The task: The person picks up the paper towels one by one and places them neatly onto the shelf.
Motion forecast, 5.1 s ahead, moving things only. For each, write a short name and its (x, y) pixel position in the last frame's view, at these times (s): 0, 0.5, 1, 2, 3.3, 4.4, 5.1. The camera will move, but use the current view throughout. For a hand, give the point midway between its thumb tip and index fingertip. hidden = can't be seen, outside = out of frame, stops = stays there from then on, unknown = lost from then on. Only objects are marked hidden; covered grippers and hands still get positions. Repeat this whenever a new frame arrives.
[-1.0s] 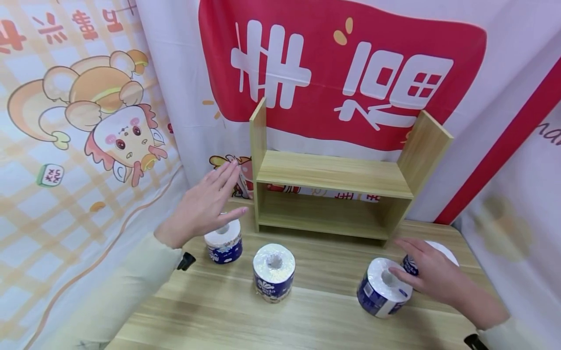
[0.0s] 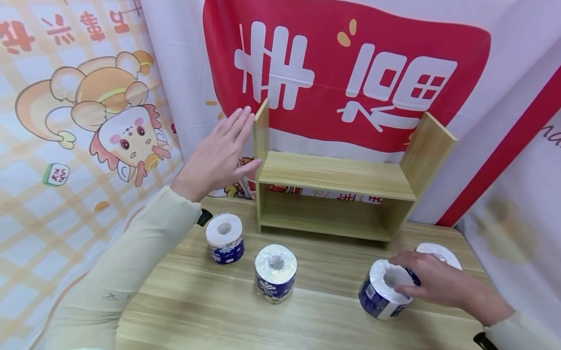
left hand: (254, 140) (265, 130) (263, 127) stops
right hand: (386, 275) (386, 281) (385, 288) (385, 298) stops

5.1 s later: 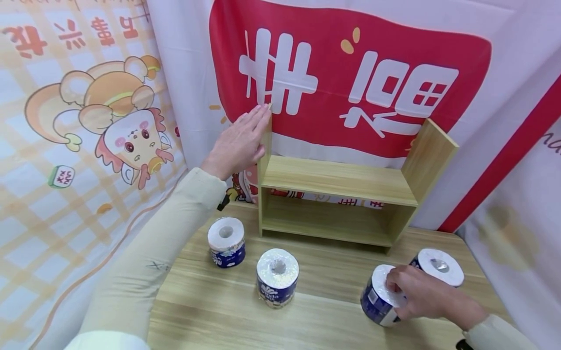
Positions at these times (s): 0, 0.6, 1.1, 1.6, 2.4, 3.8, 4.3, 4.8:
blue-wrapped paper roll: (387, 295) (386, 293) (386, 287) (387, 280) (388, 267) (378, 239) (371, 227) (358, 216)
right hand: (387, 303) (389, 300) (394, 295) (393, 288) (393, 273) (380, 243) (372, 231) (358, 220)

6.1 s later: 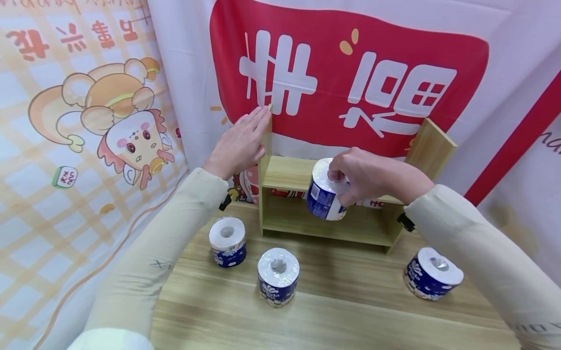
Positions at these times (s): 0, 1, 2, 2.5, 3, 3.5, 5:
blue-wrapped paper roll: (330, 190) (306, 171) (292, 162) stops
right hand: (331, 194) (306, 176) (292, 163) (288, 163) (286, 161) (284, 158) (326, 160)

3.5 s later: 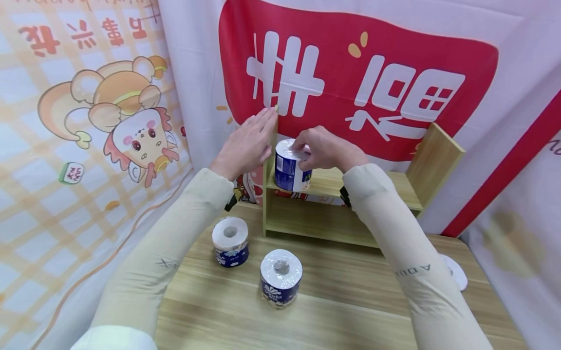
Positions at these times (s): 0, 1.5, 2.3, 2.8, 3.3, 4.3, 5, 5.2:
right hand: (290, 159) (333, 162) (371, 187) (388, 206) (398, 226) (421, 259) (438, 272) (442, 276)

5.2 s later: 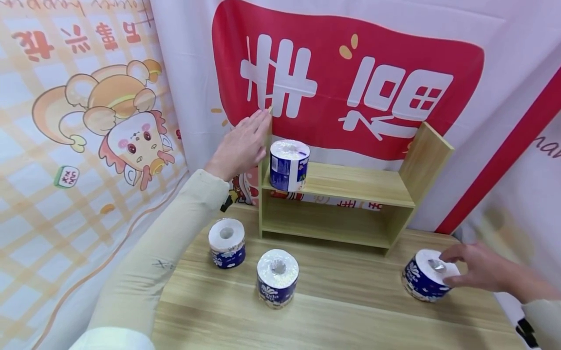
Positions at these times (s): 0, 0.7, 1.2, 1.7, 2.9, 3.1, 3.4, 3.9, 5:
right hand: (435, 271) (433, 279) (427, 280) (426, 280) (428, 279) stops

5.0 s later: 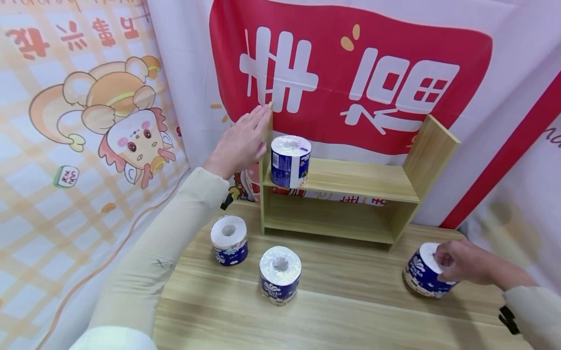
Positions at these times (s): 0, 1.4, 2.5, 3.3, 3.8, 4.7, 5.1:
blue-wrapped paper roll: (431, 270) (431, 262) (421, 254) (414, 240) (414, 225) (412, 200) (409, 192)
right hand: (434, 273) (432, 264) (422, 257) (415, 243) (416, 228) (414, 203) (408, 193)

